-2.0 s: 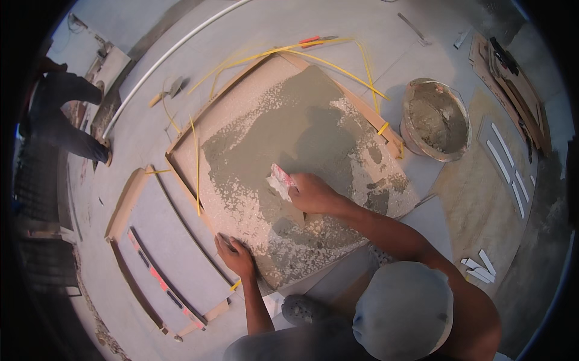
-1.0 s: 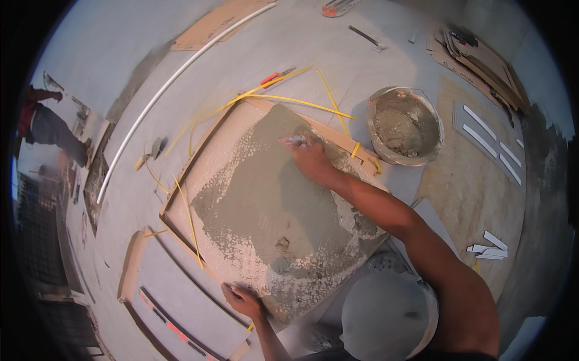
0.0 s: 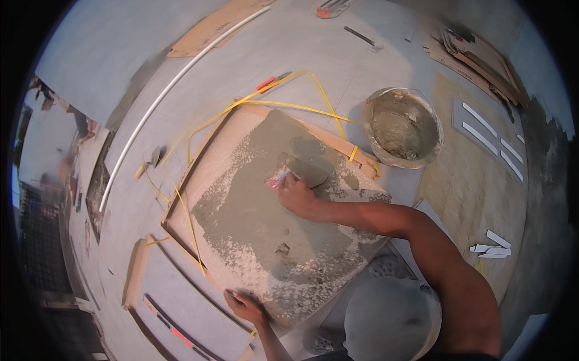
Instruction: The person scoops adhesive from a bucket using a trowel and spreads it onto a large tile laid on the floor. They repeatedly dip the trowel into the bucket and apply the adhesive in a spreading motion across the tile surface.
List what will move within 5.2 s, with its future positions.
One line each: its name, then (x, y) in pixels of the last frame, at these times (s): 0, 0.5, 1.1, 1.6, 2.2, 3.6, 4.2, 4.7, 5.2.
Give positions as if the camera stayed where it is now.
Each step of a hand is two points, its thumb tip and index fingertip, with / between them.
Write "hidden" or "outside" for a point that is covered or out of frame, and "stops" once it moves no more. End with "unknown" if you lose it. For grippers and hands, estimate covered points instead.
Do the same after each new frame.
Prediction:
red and white handled scraper: (288, 174) (240, 175) (242, 214) (208, 209) (259, 175) (210, 252) (242, 217) (203, 235) (198, 250)
yellow packing strap: (187, 221) (187, 221) (187, 221) (187, 221) (187, 221) (187, 221) (176, 225) (170, 249) (172, 238)
right hand: (292, 188)/(286, 176) (255, 183)/(249, 176) (265, 200)/(252, 198) (232, 201)/(229, 199) (283, 171)/(268, 173) (228, 246)/(223, 246) (248, 210)/(243, 203) (214, 218)/(204, 222) (211, 232)/(203, 240)

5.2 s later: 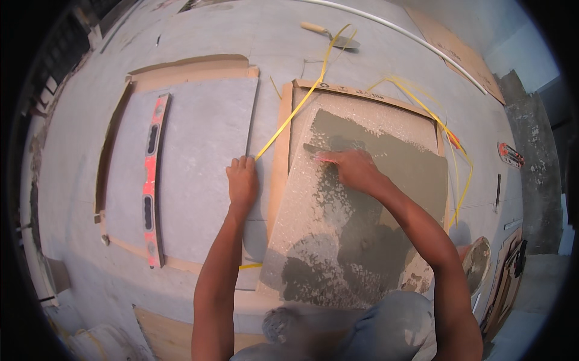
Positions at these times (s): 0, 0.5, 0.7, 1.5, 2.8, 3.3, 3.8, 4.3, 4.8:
red and white handled scraper: (319, 154) (322, 163) (353, 172) (404, 147) hidden hidden (407, 136) stops
wooden-handled trowel: (333, 38) (333, 38) (333, 38) (333, 38) (333, 38) (337, 39) (501, 91) (413, 277) (445, 274)
yellow packing strap: (299, 106) (300, 105) (308, 104) (315, 99) (302, 107) stops
left hand: (251, 167)/(253, 164) (253, 165)/(254, 163) (257, 162)/(257, 161) (266, 143)/(267, 131) (269, 153)/(268, 136) (269, 153)/(267, 136) (269, 141)/(264, 129) (351, 276)/(350, 267) (415, 324)/(415, 317)
right hand: (342, 158)/(323, 149) (349, 168)/(330, 159) (360, 187)/(350, 172) (415, 151)/(411, 150) (379, 48)/(375, 51) (363, 42)/(367, 47) (550, 91)/(550, 94) (457, 244)/(455, 232) (434, 302)/(428, 291)

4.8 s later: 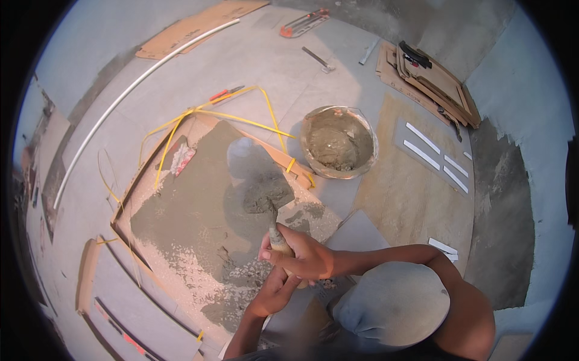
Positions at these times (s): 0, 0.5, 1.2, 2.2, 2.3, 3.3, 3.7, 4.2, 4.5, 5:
wooden-handled trowel: (271, 209) (353, 129) (339, 146) (263, 211) (259, 209) (224, 237) (202, 274) (176, 254) (199, 291) (162, 241)
left hand: (302, 271)/(306, 259) (181, 299)/(174, 294) (190, 310)/(177, 306) (189, 308)/(181, 307) (190, 307)/(181, 306) (202, 324)/(194, 321) (196, 336)/(195, 326) (194, 340)/(194, 329) (197, 353)/(197, 342) (199, 349)/(200, 338)
right hand: (270, 251)/(272, 240) (371, 135)/(372, 131) (350, 154)/(357, 155) (285, 218)/(288, 212) (275, 220)/(277, 212) (235, 230)/(243, 238) (215, 272)/(222, 265) (186, 245)/(188, 237) (209, 279)/(212, 272) (169, 233)/(169, 225)

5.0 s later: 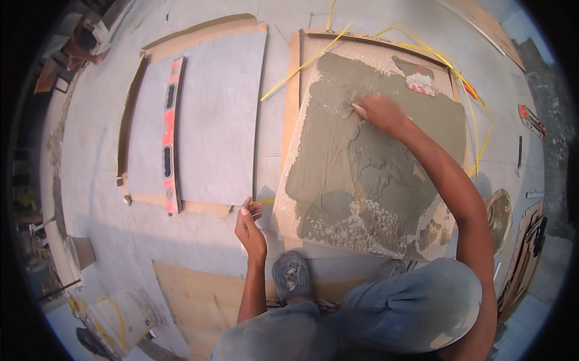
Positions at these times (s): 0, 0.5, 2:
wooden-handled trowel: (345, 105) (327, 165) (407, 191)
left hand: (242, 209)/(250, 199) (234, 216)/(243, 206) (270, 210)/(265, 197)
right hand: (357, 108)/(362, 104) (344, 169)/(351, 166) (419, 203)/(420, 205)

